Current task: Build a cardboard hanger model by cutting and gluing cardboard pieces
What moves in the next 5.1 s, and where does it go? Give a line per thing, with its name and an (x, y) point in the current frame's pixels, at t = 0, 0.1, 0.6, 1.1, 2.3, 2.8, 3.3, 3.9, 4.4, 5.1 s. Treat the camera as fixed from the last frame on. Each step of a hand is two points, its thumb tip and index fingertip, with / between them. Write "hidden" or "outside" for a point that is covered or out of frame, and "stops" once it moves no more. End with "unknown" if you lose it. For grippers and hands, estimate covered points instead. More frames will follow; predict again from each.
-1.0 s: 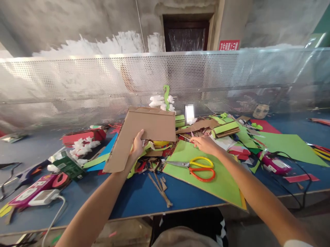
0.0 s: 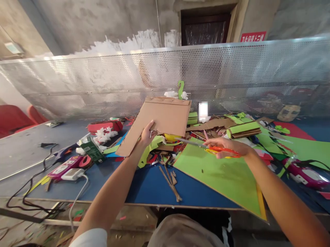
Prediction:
large notched brown cardboard sheet: (157, 120) (158, 119) (181, 125) (182, 108) (165, 102) (164, 102) (164, 105) (165, 105) (167, 107) (170, 109)
scissors with orange and yellow handles: (209, 148) (212, 142) (213, 139) (211, 135) (201, 142) (201, 141) (201, 141) (200, 142) (199, 143) (199, 145)
left hand: (155, 120)/(152, 127) (155, 119)/(152, 125) (170, 123)/(169, 133) (181, 130)/(181, 134) (171, 124)/(173, 125) (171, 124)/(173, 126) (172, 125)/(174, 125) (173, 126)/(174, 130) (174, 126)/(176, 129) (176, 127)/(177, 131)
right hand: (214, 157)/(203, 149) (213, 153)/(204, 145) (206, 131)/(206, 125) (206, 128)/(208, 128) (197, 146)/(198, 145) (197, 146)/(198, 145) (196, 146)/(198, 147) (194, 145)/(198, 149) (192, 146)/(197, 149) (191, 145)/(197, 151)

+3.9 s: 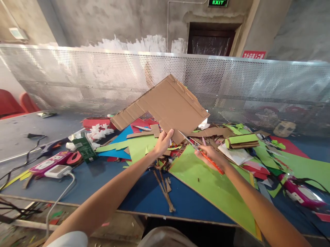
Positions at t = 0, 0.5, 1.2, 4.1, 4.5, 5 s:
large notched brown cardboard sheet: (167, 108) (170, 110) (172, 112) (154, 111) (163, 108) (160, 105)
scissors with orange and yellow handles: (199, 150) (198, 150) (198, 152) (213, 156) (205, 151) (208, 154)
left hand: (173, 130)/(174, 134) (175, 130)/(175, 133) (176, 132)/(176, 136) (157, 119)/(152, 125) (167, 124)/(166, 128) (164, 124)/(163, 127)
right hand: (193, 152)/(196, 156) (191, 152)/(195, 156) (190, 152)/(195, 158) (206, 155)/(203, 162) (200, 152)/(199, 157) (202, 156)/(202, 162)

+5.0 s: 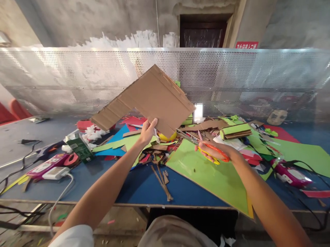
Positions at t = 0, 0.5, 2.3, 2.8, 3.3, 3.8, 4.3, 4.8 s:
large notched brown cardboard sheet: (152, 101) (157, 103) (167, 107) (166, 108) (170, 109) (170, 112) (171, 111) (169, 109)
scissors with orange and yellow handles: (202, 145) (199, 144) (192, 144) (190, 143) (190, 143) (192, 146) (191, 145) (200, 138)
left hand: (157, 120)/(157, 123) (160, 119)/(160, 123) (171, 126)/(171, 132) (171, 126)/(171, 130) (172, 128)/(172, 135) (173, 129)/(172, 136) (174, 130)/(172, 137) (167, 123)/(167, 128)
right hand: (196, 147)/(197, 154) (195, 145)/(193, 151) (185, 145)/(189, 149) (187, 146)/(190, 143) (185, 145)/(189, 143) stops

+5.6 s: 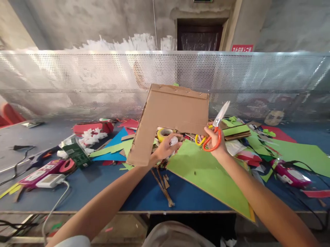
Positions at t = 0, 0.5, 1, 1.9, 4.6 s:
large notched brown cardboard sheet: (170, 115) (183, 136) (184, 122) (169, 115) (158, 118)
scissors with orange and yellow handles: (214, 129) (227, 124) (228, 123) (200, 141) (191, 151)
left hand: (183, 143)/(181, 139) (162, 132)/(162, 139) (171, 136)/(168, 138) (163, 131)/(161, 131) (158, 129)/(157, 129)
right hand: (205, 128)/(210, 126) (218, 123)/(222, 122) (220, 120)/(222, 122) (194, 141)/(194, 143) (183, 149)/(189, 156)

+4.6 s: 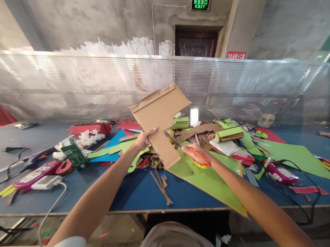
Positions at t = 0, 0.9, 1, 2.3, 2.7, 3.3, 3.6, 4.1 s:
large notched brown cardboard sheet: (159, 119) (148, 131) stops
scissors with orange and yellow handles: (189, 151) (205, 135) (205, 136) (210, 129) (197, 133) (198, 139) (198, 142) (197, 142)
small rectangular cardboard strip: hidden hidden hidden (191, 126) (179, 128) (168, 123) stops
right hand: (181, 149)/(187, 155) (202, 129)/(201, 138) (201, 129)/(201, 138) (200, 132)/(206, 129) (190, 137)/(193, 134) unknown

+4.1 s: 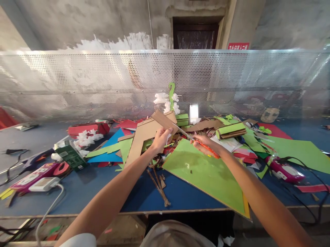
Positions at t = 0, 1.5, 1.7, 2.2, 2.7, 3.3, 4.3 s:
scissors with orange and yellow handles: (195, 141) (191, 142) (190, 142) (189, 143) stops
small rectangular cardboard strip: (164, 121) (163, 123) (164, 124) (165, 124) (167, 125) (167, 127) (169, 129)
left hand: (173, 129)/(170, 133) (167, 122)/(167, 128) (169, 124)/(169, 130) (170, 124)/(170, 132) (172, 125)/(172, 131) (166, 122)/(169, 126) (169, 124)/(170, 129)
right hand: (192, 142)/(191, 144) (184, 143)/(189, 148) (184, 144)/(190, 148) (182, 144)/(186, 148) (183, 143)/(189, 150) stops

